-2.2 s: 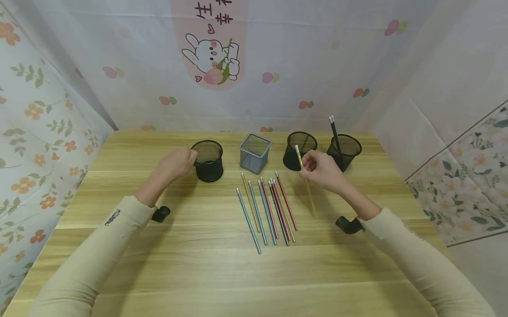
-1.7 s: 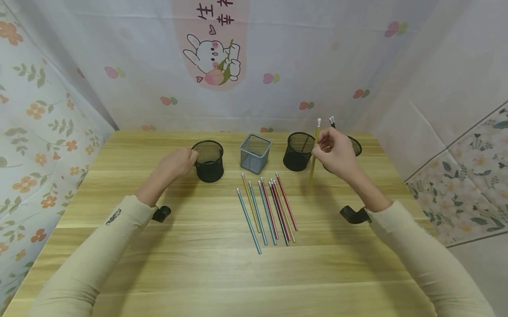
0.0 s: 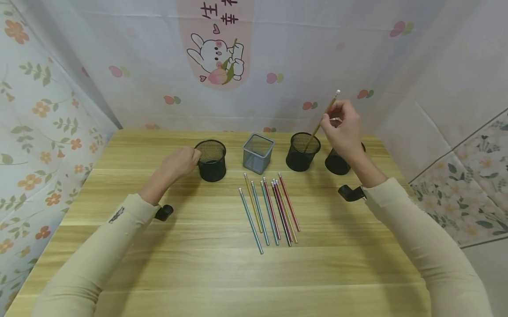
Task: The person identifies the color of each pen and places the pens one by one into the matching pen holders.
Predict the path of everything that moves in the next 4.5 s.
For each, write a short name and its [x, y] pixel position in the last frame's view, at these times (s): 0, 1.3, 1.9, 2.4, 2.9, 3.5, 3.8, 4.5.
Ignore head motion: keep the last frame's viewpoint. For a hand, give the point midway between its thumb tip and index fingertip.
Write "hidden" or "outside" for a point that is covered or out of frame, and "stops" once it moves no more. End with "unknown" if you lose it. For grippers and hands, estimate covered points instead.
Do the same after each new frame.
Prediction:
yellow pencil: [321, 122] [305, 142] [297, 141] stops
right hand: [330, 113] [309, 137] [306, 139] [305, 140] [300, 148] [298, 160] [294, 173] [291, 180]

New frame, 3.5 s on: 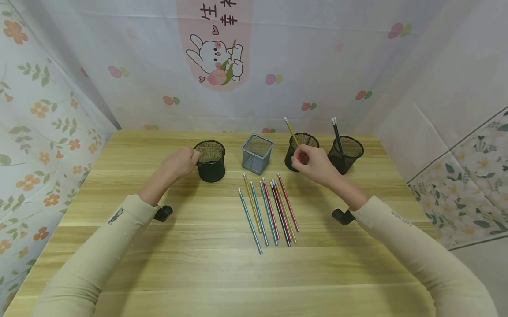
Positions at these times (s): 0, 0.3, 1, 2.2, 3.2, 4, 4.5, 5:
red pencil: [289, 203] [289, 203] [289, 203] [288, 202] [291, 202] [296, 197] [300, 192] [302, 189]
right hand: [297, 161] [293, 173] [289, 180] [286, 186] [288, 190] [296, 182] [297, 178] [299, 173]

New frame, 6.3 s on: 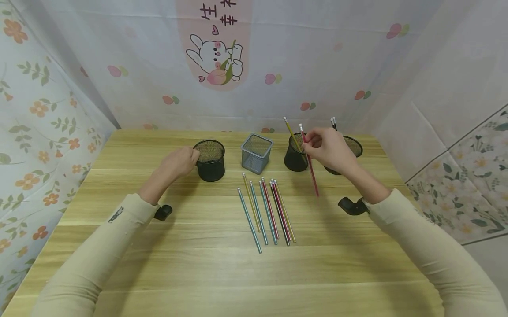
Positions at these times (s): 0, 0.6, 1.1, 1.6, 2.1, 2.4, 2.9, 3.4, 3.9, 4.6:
red pencil: [309, 160] [315, 138] [325, 128] [320, 118] [306, 117] [297, 117] [283, 120] [264, 139] [258, 148] [254, 142]
right hand: [308, 146] [318, 125] [331, 114] [328, 105] [316, 105] [307, 106] [291, 110] [269, 129] [261, 140] [276, 138]

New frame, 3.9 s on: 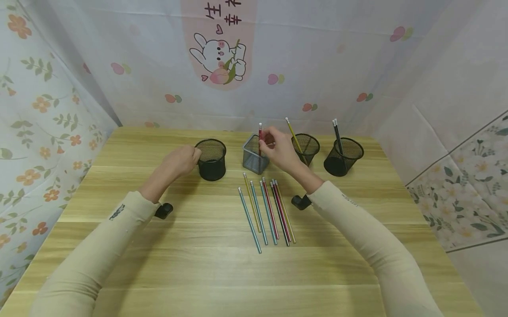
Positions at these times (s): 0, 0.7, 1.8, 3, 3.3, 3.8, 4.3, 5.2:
yellow pencil: [286, 211] [286, 211] [286, 211] [286, 211] [286, 211] [291, 210] [296, 207] [301, 197]
right hand: [263, 140] [278, 139] [289, 172] [285, 190] [284, 191] [285, 193] [289, 188] [296, 176]

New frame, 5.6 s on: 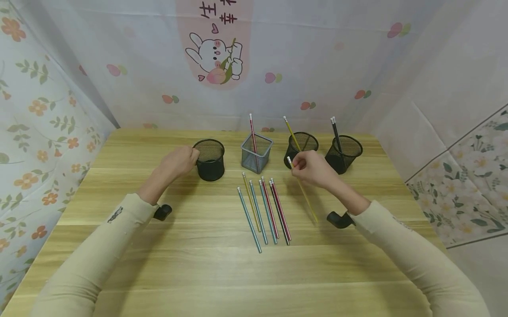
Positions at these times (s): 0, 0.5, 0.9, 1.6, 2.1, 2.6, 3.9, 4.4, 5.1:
yellow pencil: [302, 190] [305, 183] [307, 173] [314, 152] [316, 142] [318, 132] [304, 137] [299, 143] [294, 140]
right hand: [298, 170] [300, 162] [304, 153] [314, 132] [318, 120] [320, 110] [308, 119] [300, 131] [302, 134]

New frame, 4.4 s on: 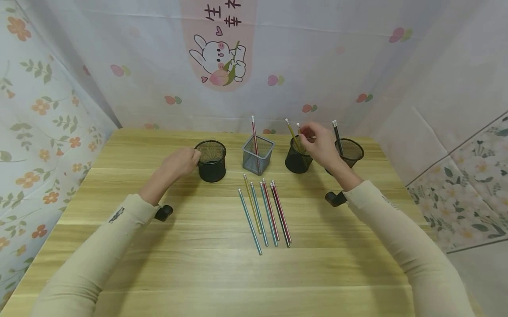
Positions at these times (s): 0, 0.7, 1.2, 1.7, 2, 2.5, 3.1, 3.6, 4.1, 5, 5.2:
red pencil: [283, 211] [283, 211] [283, 211] [283, 211] [283, 211] [283, 211] [283, 211] [288, 211] [288, 211] [293, 207] [294, 205]
right hand: [302, 133] [304, 137] [300, 144] [293, 151] [288, 161] [284, 173] [281, 188] [281, 193] [285, 194] [287, 191] [288, 188]

